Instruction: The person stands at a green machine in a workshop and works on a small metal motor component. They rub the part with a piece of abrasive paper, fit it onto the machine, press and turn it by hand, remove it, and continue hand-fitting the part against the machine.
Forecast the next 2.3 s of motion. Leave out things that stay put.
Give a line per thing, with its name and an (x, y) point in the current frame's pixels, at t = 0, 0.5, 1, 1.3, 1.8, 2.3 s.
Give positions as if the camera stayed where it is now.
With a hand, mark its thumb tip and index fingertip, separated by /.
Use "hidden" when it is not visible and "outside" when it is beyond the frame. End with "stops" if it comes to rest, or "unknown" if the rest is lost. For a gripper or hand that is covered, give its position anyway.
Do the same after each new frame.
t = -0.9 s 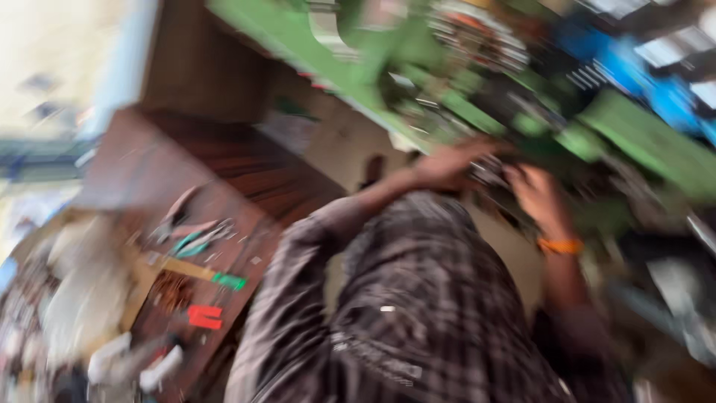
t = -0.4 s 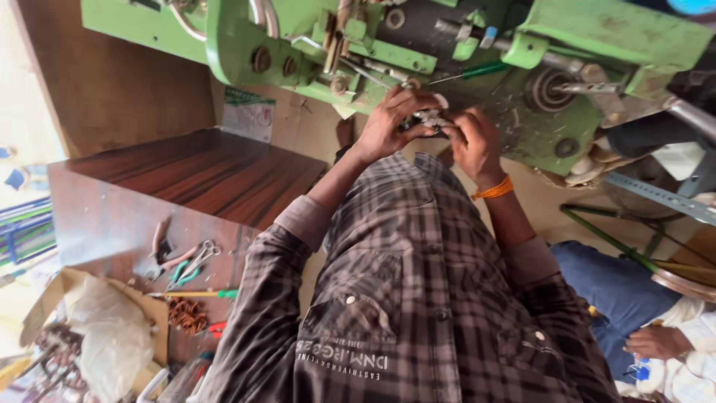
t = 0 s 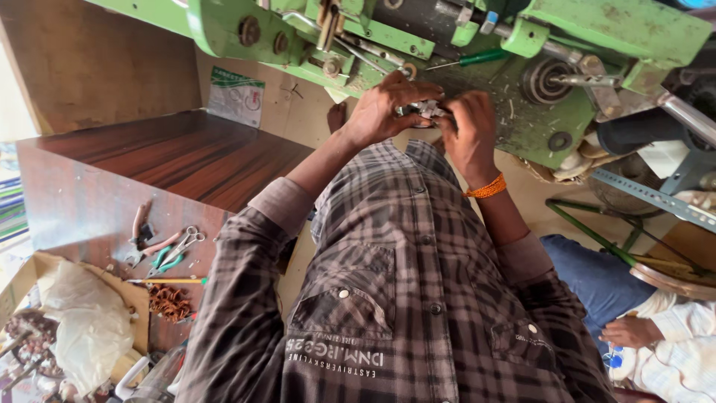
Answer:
small metal motor component: (425, 110) (424, 112) (423, 110) (430, 106) (437, 100) (436, 99)
left hand: (435, 125)/(446, 89) (430, 127)/(445, 93) (430, 121)/(442, 91) (439, 117)/(447, 90) (443, 112)/(451, 84) (445, 111)/(455, 81)
right hand: (442, 116)/(447, 108) (434, 119)/(444, 110) (431, 112)/(440, 105) (492, 83)/(493, 64) (498, 96)/(486, 72) (481, 58)/(485, 55)

